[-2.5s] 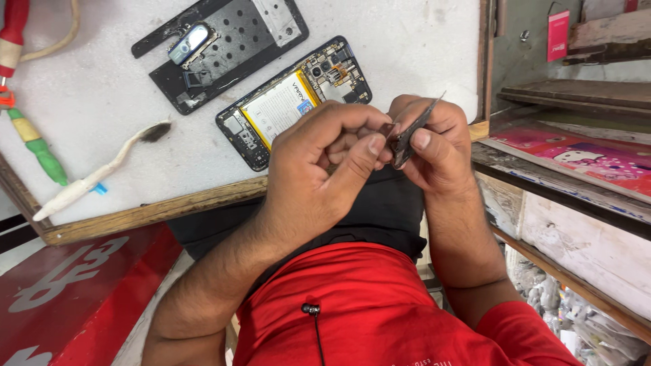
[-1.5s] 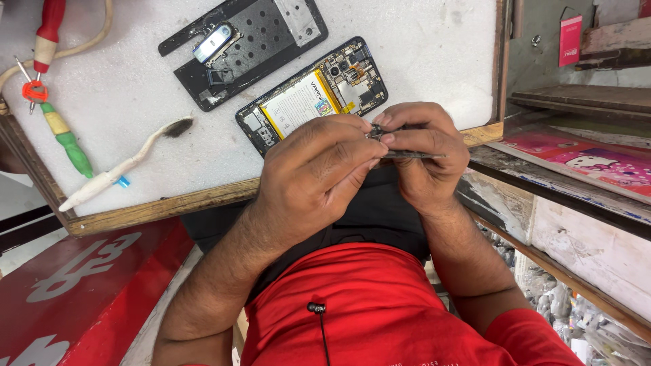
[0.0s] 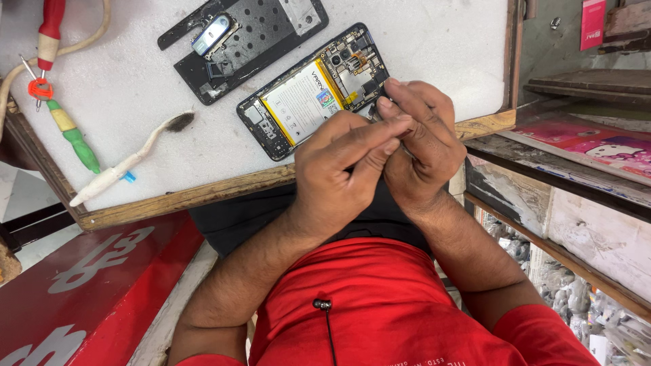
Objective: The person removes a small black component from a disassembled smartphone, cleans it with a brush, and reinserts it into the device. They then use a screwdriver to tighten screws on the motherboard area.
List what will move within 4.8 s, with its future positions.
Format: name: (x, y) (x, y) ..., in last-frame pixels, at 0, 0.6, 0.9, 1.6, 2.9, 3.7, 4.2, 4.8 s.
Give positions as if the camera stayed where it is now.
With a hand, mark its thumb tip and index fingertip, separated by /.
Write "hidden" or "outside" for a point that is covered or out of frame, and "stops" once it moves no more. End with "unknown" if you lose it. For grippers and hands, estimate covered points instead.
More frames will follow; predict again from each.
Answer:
small black plastic phone component: hidden hidden (410, 151) (385, 128) (393, 141) (398, 136) (398, 147) (390, 154)
left hand: (393, 140)/(402, 117) (394, 141)/(405, 116) (395, 143)/(405, 116) (358, 137)/(364, 111) (375, 134)/(380, 105) (375, 142)/(382, 114) (385, 147)/(391, 121) (370, 149)/(380, 122)
right hand: (373, 119)/(381, 100) (374, 116)/(377, 98) (370, 119)/(376, 101) (366, 115)/(371, 101) (393, 124)/(382, 107) (376, 124)/(377, 104) (372, 121)/(373, 102) (367, 129)/(367, 117)

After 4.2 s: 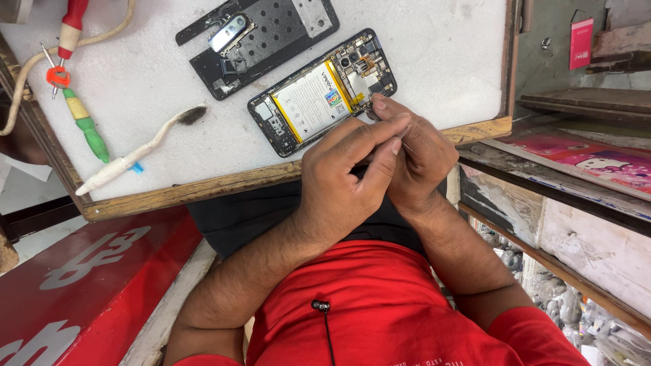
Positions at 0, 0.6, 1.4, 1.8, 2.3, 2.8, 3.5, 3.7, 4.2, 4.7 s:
small black plastic phone component: (406, 146) (398, 153) (394, 152) (402, 148) (398, 123) (404, 125) stops
thin metal blade: hidden (388, 137) (397, 140) (401, 142) (391, 130) (381, 117) (386, 108) (394, 115) (376, 110) (384, 110)
left hand: (394, 145)/(402, 119) (380, 146)/(391, 120) (382, 148)/(391, 126) (397, 154)/(403, 130) (356, 158)/(364, 148) (370, 125)/(374, 109) (377, 120)/(381, 104) (380, 126)/(383, 110) (369, 121)/(370, 106) (378, 123)/(378, 108)
right hand: (381, 121)/(383, 102) (376, 128)/(377, 116) (373, 121)/(371, 111) (372, 125)/(373, 108) (392, 128)/(392, 113) (396, 132)/(393, 126) (400, 125)/(399, 130) (401, 127)/(396, 125) (398, 127)/(393, 122) (401, 126)/(404, 137)

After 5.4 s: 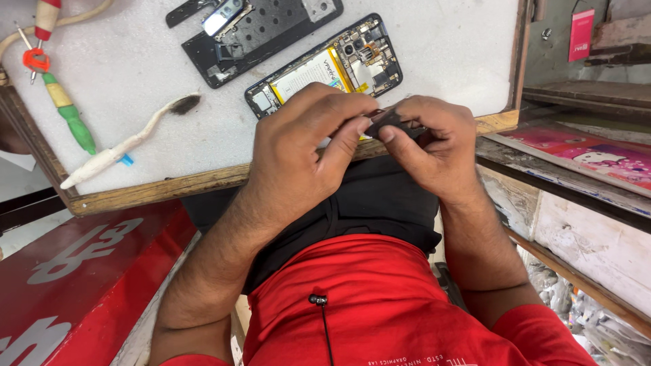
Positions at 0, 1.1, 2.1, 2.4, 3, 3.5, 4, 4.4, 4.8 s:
small black plastic phone component: (395, 126) (414, 94) (435, 88) (439, 86) (423, 86) (417, 87) (421, 85) (428, 76) (424, 76)
thin metal blade: (374, 114) (389, 96) hidden hidden (395, 86) (404, 89) (409, 94) (395, 139) (361, 198)
left hand: (365, 121)/(372, 102) (377, 105)/(385, 82) (406, 109)/(417, 81) (405, 112)/(421, 84) (387, 96)/(396, 72) (391, 104)/(403, 77) (396, 105)/(405, 82) (373, 163)/(389, 134) (352, 191)/(356, 182)
right hand: (386, 129)/(389, 122) (416, 107)/(399, 116) (423, 105)/(407, 110) (424, 111)/(408, 112) (430, 107)/(398, 108) (410, 113)/(406, 106) (417, 116)/(420, 112) (435, 98)/(433, 102) (435, 94)/(429, 96)

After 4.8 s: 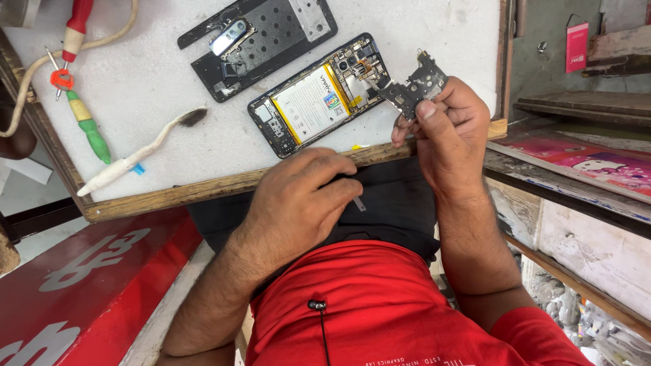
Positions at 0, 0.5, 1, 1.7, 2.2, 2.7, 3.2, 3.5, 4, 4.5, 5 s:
small black plastic phone component: (415, 87) (413, 90) (398, 111) (419, 109) (421, 114) (423, 111) (416, 115) (422, 116) (417, 127) (428, 123) (425, 112)
thin metal blade: (358, 203) (384, 209) (372, 118) (388, 95) (395, 94) (406, 109) (404, 109) (403, 110) hidden hidden hidden
left hand: (349, 196)/(353, 187) (370, 206)/(375, 197) (362, 119)/(361, 108) (376, 110)/(385, 85) (386, 114)/(391, 84) (391, 127)/(408, 96) (375, 117)/(398, 100) (382, 121)/(396, 101) (380, 120)/(386, 106) (375, 149)/(378, 140) (365, 150)/(371, 125)
right hand: (426, 104)/(421, 106) (424, 107)/(419, 107) (408, 125)/(402, 125) (410, 119)/(397, 122) (402, 119)/(393, 121) (413, 122)/(400, 124) (406, 127)/(394, 128) (405, 127)/(396, 124) (392, 127)/(392, 128) (415, 133)/(401, 134) (428, 118)/(400, 130)

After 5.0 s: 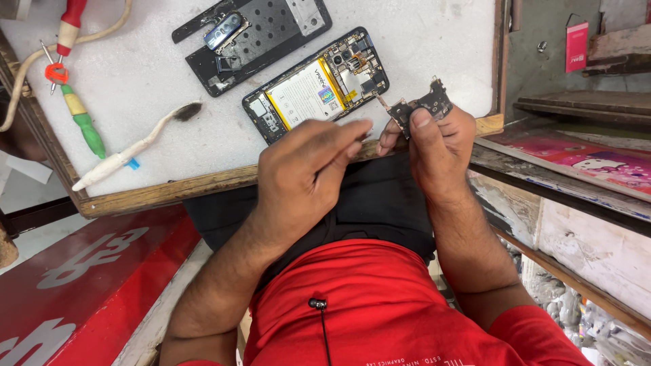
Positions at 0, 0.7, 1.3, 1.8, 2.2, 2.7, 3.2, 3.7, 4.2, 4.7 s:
small black plastic phone component: (421, 108) (419, 109) (421, 114) (428, 111) (471, 109) (426, 172) (220, 68) (229, 91) (226, 94) (231, 81)
thin metal blade: hidden (383, 98) (393, 101) (396, 111) (282, 86) (140, 54) stops
left hand: (360, 145)/(366, 119) (379, 109)/(385, 85) (384, 110)/(398, 81) (383, 121)/(393, 90) (228, 111)/(224, 99) (300, 171)/(283, 143) (188, 92)/(178, 81) (198, 91)/(188, 70) (194, 86)/(187, 62) (231, 97)/(195, 52)
right hand: (424, 114)/(396, 126) (414, 119)/(393, 124) (404, 117)/(393, 123) (423, 118)/(402, 129) (469, 119)/(442, 120) (456, 181)/(395, 191) (642, 108)/(619, 68) (456, 89)/(431, 93) (368, 114)/(378, 92) (405, 72)/(412, 58)

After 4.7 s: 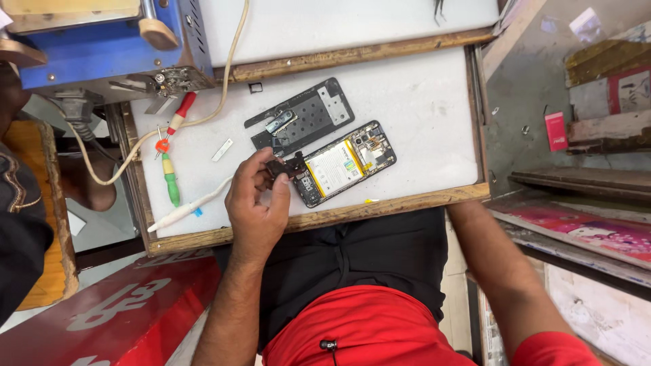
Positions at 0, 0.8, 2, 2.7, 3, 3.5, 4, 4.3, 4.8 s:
small black plastic phone component: (286, 167) hidden (287, 195) (292, 194) (297, 190) (340, 205) (356, 197) (365, 192) (380, 184)
opened smartphone with exposed battery: (340, 164) (340, 164) (351, 188) (351, 185) (342, 179) stops
left hand: (284, 177)/(267, 148) outside/(388, 362) (277, 200)/(288, 186) (282, 196)/(295, 187) (289, 188)/(296, 184) (331, 213)/(331, 205) (420, 252)/(426, 195) (420, 245)/(415, 175) (338, 163)/(325, 158)
right hand: (412, 159)/(418, 148) (403, 191)/(404, 175) (399, 201)/(415, 156) (397, 184)/(398, 140) (383, 182)/(383, 144) (380, 214)/(370, 185) (415, 236)/(357, 191) (415, 224)/(355, 199) (419, 179)/(371, 161)

